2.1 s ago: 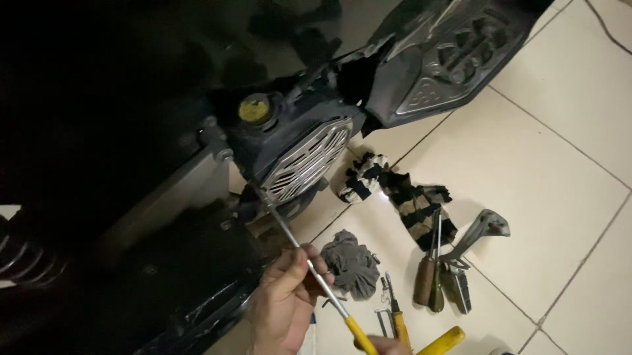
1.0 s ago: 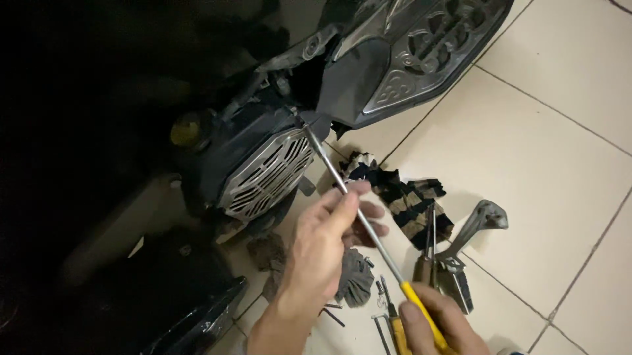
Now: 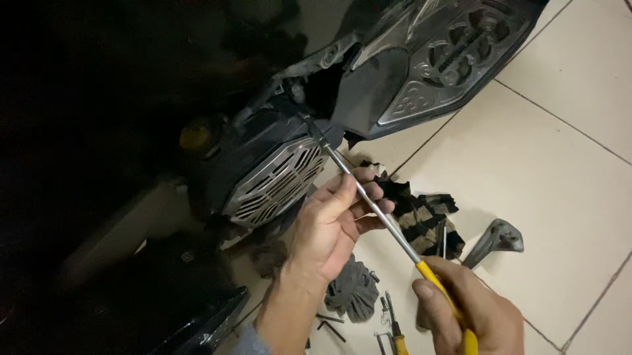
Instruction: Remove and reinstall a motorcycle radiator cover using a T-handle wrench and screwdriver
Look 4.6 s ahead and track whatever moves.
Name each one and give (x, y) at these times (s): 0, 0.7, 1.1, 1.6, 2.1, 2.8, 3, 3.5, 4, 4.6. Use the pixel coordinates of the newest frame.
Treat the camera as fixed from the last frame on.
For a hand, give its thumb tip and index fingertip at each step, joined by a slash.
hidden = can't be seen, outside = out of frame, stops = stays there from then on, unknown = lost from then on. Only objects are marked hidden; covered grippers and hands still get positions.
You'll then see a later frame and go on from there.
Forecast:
T-handle socket wrench with yellow grip: (397, 235) (404, 259) (387, 261) (380, 270) (339, 326) (330, 327) (335, 317) (400, 285) (388, 255) (388, 235)
left hand: (352, 179)/(372, 175) (372, 208)/(388, 209) (359, 219)/(370, 215) (352, 228)/(359, 221) (303, 282)/(317, 281) (289, 284)/(304, 279) (294, 281)/(310, 276) (360, 227)/(366, 219) (354, 204)/(356, 197) (343, 188)/(347, 179)
right hand: (422, 279)/(417, 275) (426, 301)/(423, 292) (404, 296)/(405, 286) (396, 306)/(398, 292) outside/(363, 344) outside/(359, 350) outside/(371, 338) (411, 333)/(415, 311) (408, 301)/(408, 279) (425, 271)/(421, 247)

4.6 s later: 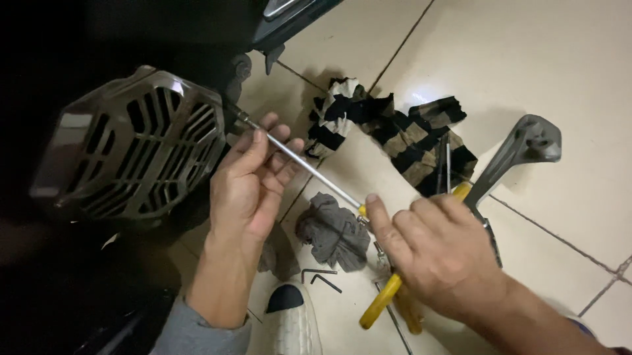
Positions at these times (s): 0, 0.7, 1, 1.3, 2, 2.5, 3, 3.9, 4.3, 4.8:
T-handle socket wrench with yellow grip: (333, 186) (331, 186) (331, 189) (331, 192) (313, 200) (292, 181) (293, 180) (295, 186) (298, 185) (305, 195)
left hand: (261, 135)/(272, 119) (264, 138)/(278, 120) (268, 141)/(280, 132) (270, 140)/(283, 133) (208, 132)/(235, 116) (188, 117)/(220, 98) (194, 119)/(221, 100) (193, 111)/(211, 95) (189, 110)/(205, 96) (197, 120)/(217, 105)
right hand: (389, 226)/(375, 199) (378, 210)/(364, 205) (368, 241)/(365, 205) (361, 240)/(360, 208) (372, 267)/(382, 227) (369, 260)/(366, 215) (374, 258)/(366, 215) (369, 309)/(358, 216) (396, 273)/(387, 270) (392, 288)/(390, 274)

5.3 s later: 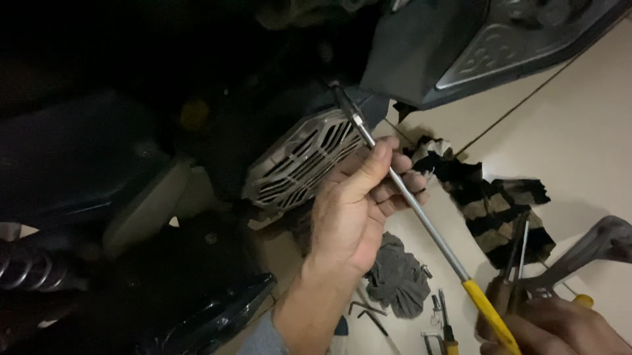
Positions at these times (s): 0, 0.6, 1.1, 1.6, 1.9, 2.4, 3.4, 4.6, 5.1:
T-handle socket wrench with yellow grip: (433, 232) (448, 226) (452, 227) (444, 228) (483, 264) outside (319, 317) (334, 295) (330, 292)
left hand: (385, 148)/(399, 144) (388, 142)/(403, 137) (389, 139)/(403, 135) (384, 131)/(394, 134) (419, 150)/(435, 157) (270, 262)/(295, 254) (302, 221)/(308, 225) (301, 211)/(315, 210) (293, 213)/(322, 215)
right hand: (482, 352)/(478, 317) (494, 345)/(505, 338) (472, 307)/(495, 277) (474, 288)/(475, 278) (514, 342)/(525, 310) outside outside outside outside/(341, 344)

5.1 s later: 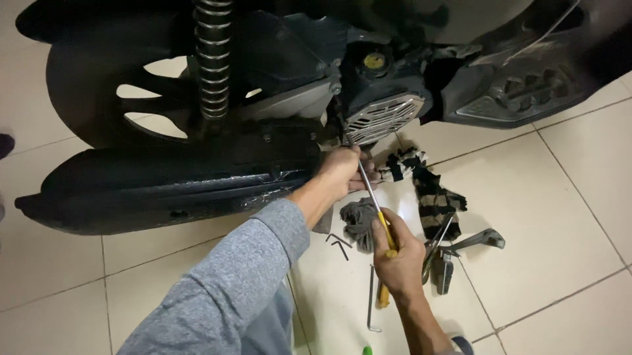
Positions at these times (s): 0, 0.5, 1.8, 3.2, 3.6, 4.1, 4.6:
T-handle socket wrench with yellow grip: (370, 191) (386, 200) (449, 168) (386, 229) (406, 210) (415, 192) (426, 185)
left hand: (356, 144)/(368, 155) (371, 154)/(380, 164) (433, 117)/(440, 125) (390, 215)/(383, 216) (406, 194)/(399, 196) (408, 173)/(404, 176) (420, 165)/(418, 169)
right hand: (375, 222)/(380, 209) (393, 234)/(395, 217) (454, 201)/(469, 183) (387, 262)/(388, 249) (413, 241)/(415, 229) (426, 221)/(429, 210) (436, 214)/(435, 203)

